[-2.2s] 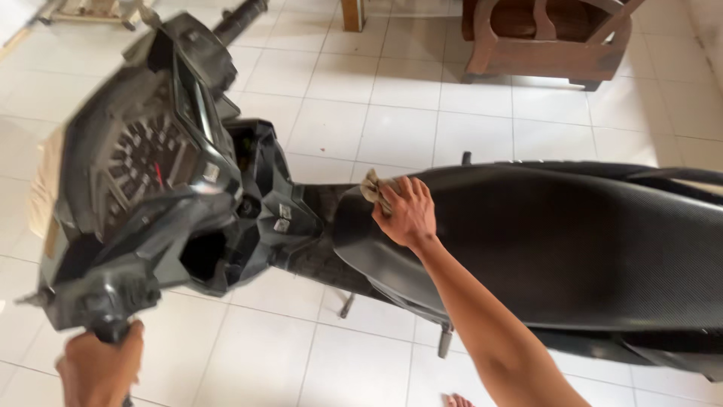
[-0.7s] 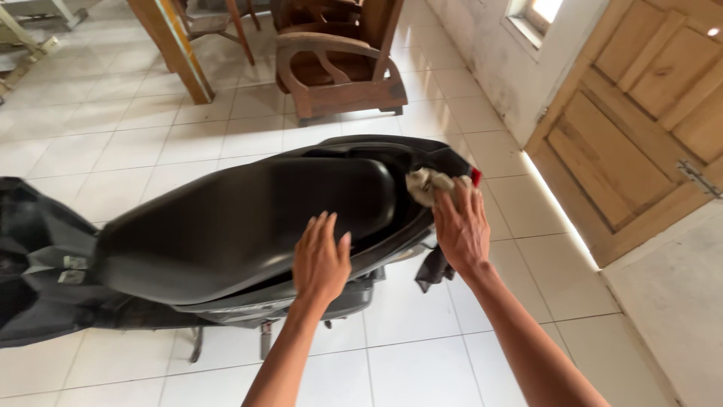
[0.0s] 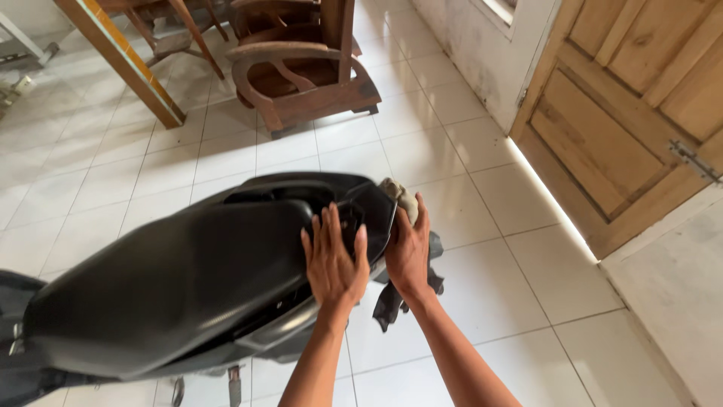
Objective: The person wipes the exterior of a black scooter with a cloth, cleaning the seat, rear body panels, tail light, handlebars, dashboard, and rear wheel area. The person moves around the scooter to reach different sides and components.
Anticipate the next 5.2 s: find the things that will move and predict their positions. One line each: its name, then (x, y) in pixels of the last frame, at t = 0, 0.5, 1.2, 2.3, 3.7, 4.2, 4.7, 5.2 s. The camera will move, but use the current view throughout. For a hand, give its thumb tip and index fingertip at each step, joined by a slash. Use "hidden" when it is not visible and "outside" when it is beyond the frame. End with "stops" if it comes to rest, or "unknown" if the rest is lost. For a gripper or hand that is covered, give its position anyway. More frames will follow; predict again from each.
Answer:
beige cleaning cloth: (401, 200) (421, 200) (377, 160) (275, 140) (237, 163) (242, 174) (241, 175) (228, 176)
left hand: (362, 229)/(331, 203) (379, 213)/(349, 194) (365, 135)/(334, 137) (293, 150)/(269, 169) (287, 152)/(284, 166) (289, 145)/(291, 159) (265, 153)/(275, 150) (258, 176)/(262, 168)
right hand: (396, 222)/(391, 202) (415, 214)/(412, 211) (381, 178)/(372, 168) (293, 150)/(272, 145) (252, 159)/(243, 163) (256, 169)/(247, 171) (256, 169)/(248, 172) (243, 182)/(235, 175)

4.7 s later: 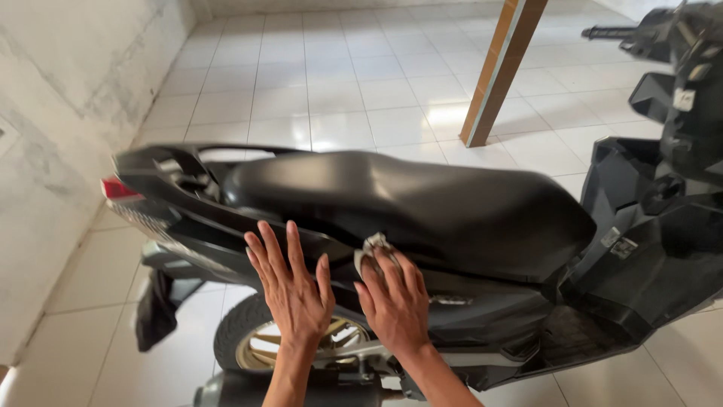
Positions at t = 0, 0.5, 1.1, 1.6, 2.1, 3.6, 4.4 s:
beige cleaning cloth: (373, 251) (406, 273) (441, 300) (388, 282) (471, 296) (485, 273) (505, 300)
left hand: (320, 255)/(288, 222) (366, 305)/(345, 282) (368, 333)/(356, 318) (354, 335)/(338, 322) (350, 332)/(330, 315) (377, 332)/(378, 306) (369, 342)/(379, 317)
right hand: (359, 284)/(365, 261) (392, 295)/(396, 279) (417, 313)/(427, 299) (371, 301)/(377, 285) (439, 299)/(460, 288) (474, 288)/(481, 269) (479, 309)/(505, 286)

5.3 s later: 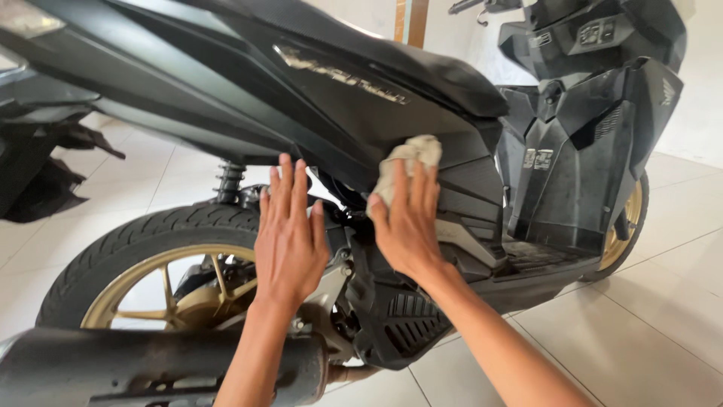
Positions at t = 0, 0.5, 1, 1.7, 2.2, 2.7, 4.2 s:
beige cleaning cloth: (409, 162) (460, 174) (417, 162) (423, 171) (450, 163) (416, 114) (405, 80)
left hand: (315, 203)/(296, 161) (315, 204)/(293, 165) (315, 204)/(292, 164) (315, 205)/(292, 165) (319, 200)/(290, 160) (329, 199)/(290, 151) (357, 145)/(346, 88)
right hand: (378, 199)/(404, 162) (424, 185)/(452, 160) (373, 185)/(414, 148) (371, 190)/(425, 155) (414, 166)/(446, 147) (373, 146)/(403, 114) (379, 128)/(395, 87)

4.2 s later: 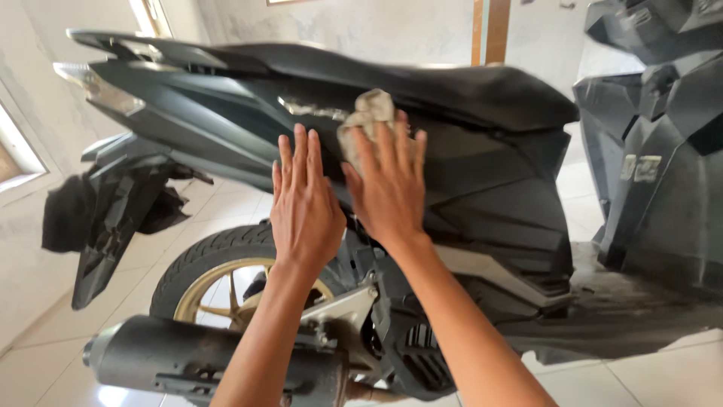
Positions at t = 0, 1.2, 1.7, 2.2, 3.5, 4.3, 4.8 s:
beige cleaning cloth: (369, 120) (379, 92) (246, 73) (157, 81) (174, 172) (268, 196) (231, 187)
left hand: (326, 182)/(311, 134) (343, 159)/(334, 109) (231, 167)/(203, 121) (169, 187)/(145, 144) (93, 265)/(47, 206) (105, 257)/(70, 216) (138, 264)/(123, 225)
right hand: (347, 166)/(359, 128) (366, 109)/(370, 101) (236, 102)/(243, 88) (164, 124)/(153, 89) (190, 195)/(173, 181) (281, 217)/(273, 209) (252, 210)/(238, 204)

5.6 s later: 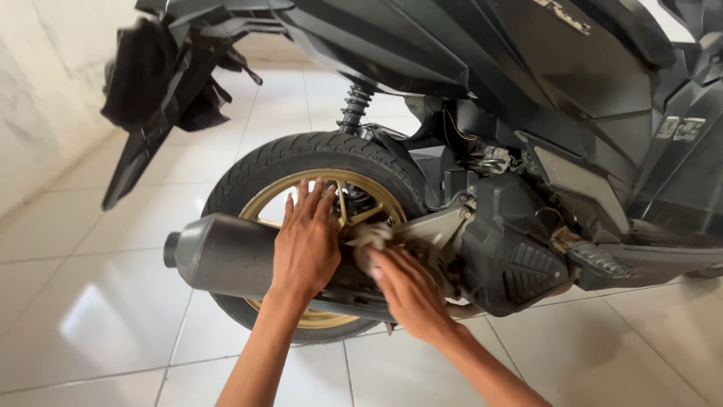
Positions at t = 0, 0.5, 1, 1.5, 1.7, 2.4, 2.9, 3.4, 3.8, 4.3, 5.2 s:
beige cleaning cloth: (374, 242) (378, 253) (347, 223) (357, 244) (368, 248) (482, 229) (472, 226) (473, 197) (482, 207) (493, 214) (517, 203)
left hand: (330, 224)/(328, 188) (341, 233)/(330, 210) (342, 243)/(327, 227) (338, 262)/(318, 239) (354, 267)/(335, 245) (407, 268)/(387, 230) (425, 259)/(404, 227) (425, 258)/(403, 227) (425, 258)/(403, 227) (427, 254)/(405, 221) (425, 255)/(404, 228)
right hand: (378, 264)/(370, 243) (386, 276)/(377, 259) (352, 248)/(340, 232) (364, 259)/(356, 250) (378, 268)/(368, 257) (485, 248)/(481, 233) (478, 243)/(476, 233) (478, 211)/(473, 195) (476, 238)/(480, 211) (476, 237)/(480, 208) (482, 221)/(535, 195)

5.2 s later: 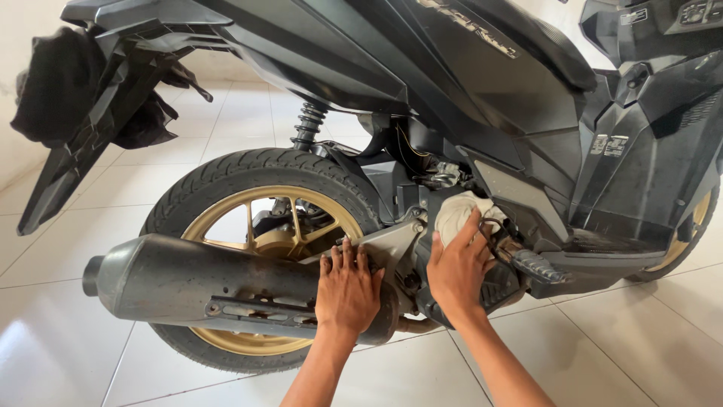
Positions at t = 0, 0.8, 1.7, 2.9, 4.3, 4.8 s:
beige cleaning cloth: (464, 216) (467, 211) (471, 221) (383, 276) (235, 273) (227, 255)
left hand: (379, 270)/(358, 244) (381, 270)/(359, 244) (379, 272)/(357, 245) (351, 260)/(331, 234) (200, 242)/(194, 230) (196, 244)/(196, 228)
right hand: (433, 235)/(480, 207) (439, 244)/(471, 206) (441, 249)/(474, 221) (382, 291)/(394, 273) (245, 292)/(245, 278) (228, 283)/(226, 267)

